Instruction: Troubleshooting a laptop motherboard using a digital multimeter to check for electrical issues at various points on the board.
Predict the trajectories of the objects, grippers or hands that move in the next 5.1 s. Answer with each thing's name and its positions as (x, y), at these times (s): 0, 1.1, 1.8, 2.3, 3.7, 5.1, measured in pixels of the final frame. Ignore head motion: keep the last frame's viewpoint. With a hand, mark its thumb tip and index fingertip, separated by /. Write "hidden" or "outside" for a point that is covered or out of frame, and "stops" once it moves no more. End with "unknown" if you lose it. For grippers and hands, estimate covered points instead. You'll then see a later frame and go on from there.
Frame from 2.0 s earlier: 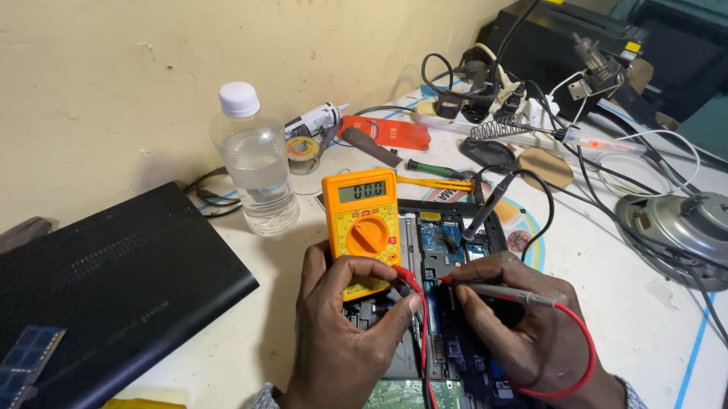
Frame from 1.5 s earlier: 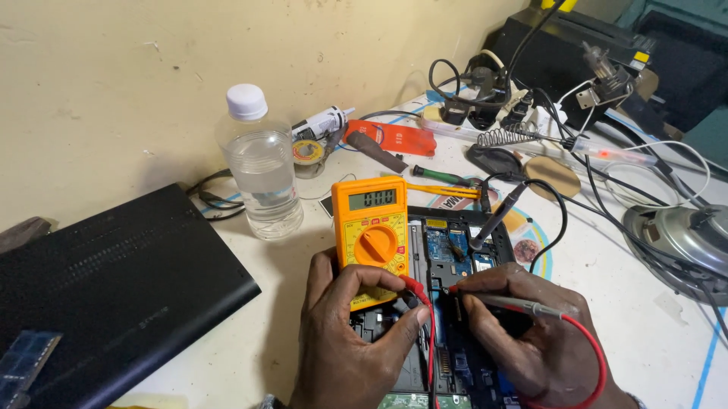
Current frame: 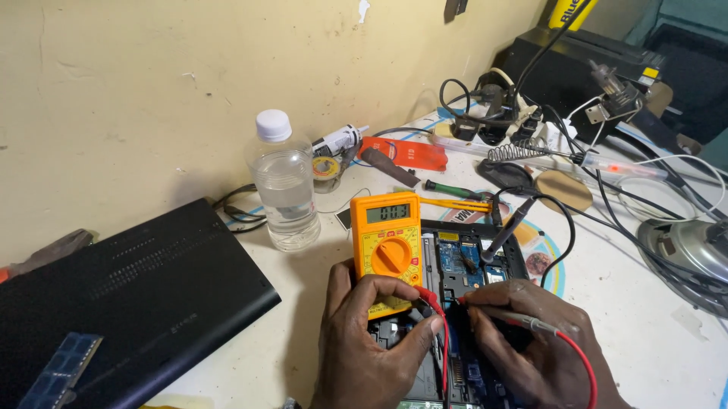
yellow digital multimeter: (389, 253) (390, 255) (404, 269) (410, 282) (411, 273) (413, 275)
red and grey test probe: (510, 317) (531, 300) (562, 309) (537, 338) (521, 336) (531, 336)
opened laptop with exposed motherboard: (450, 329) (450, 329) (471, 336) stops
left hand: (435, 323)/(412, 299) (437, 322)/(414, 301) (456, 335)/(437, 309) (464, 353)/(443, 325) (459, 344)/(441, 317) (461, 344)/(441, 319)
right hand: (471, 317)/(463, 302) (493, 301)/(485, 294) (517, 301)/(516, 293) (503, 326)/(488, 318) (488, 329)/(482, 318) (499, 330)/(490, 318)

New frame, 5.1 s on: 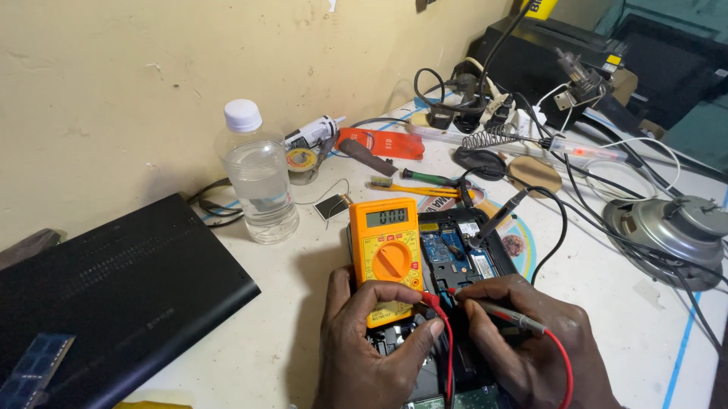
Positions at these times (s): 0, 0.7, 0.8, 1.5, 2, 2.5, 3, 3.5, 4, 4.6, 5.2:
red and grey test probe: (500, 312) (494, 314) (494, 314) (512, 294) (490, 253) (482, 253) (480, 254) (481, 255) (481, 256) (483, 257) (487, 261)
right hand: (470, 309)/(463, 298) (463, 311)/(458, 297) (464, 312)/(457, 297) (482, 294)/(468, 287) (473, 251)/(470, 266) (461, 258)/(466, 275) (460, 260)/(465, 274) (461, 261)/(463, 275) (460, 261)/(458, 271) (461, 262)/(465, 280) (462, 264)/(474, 286)

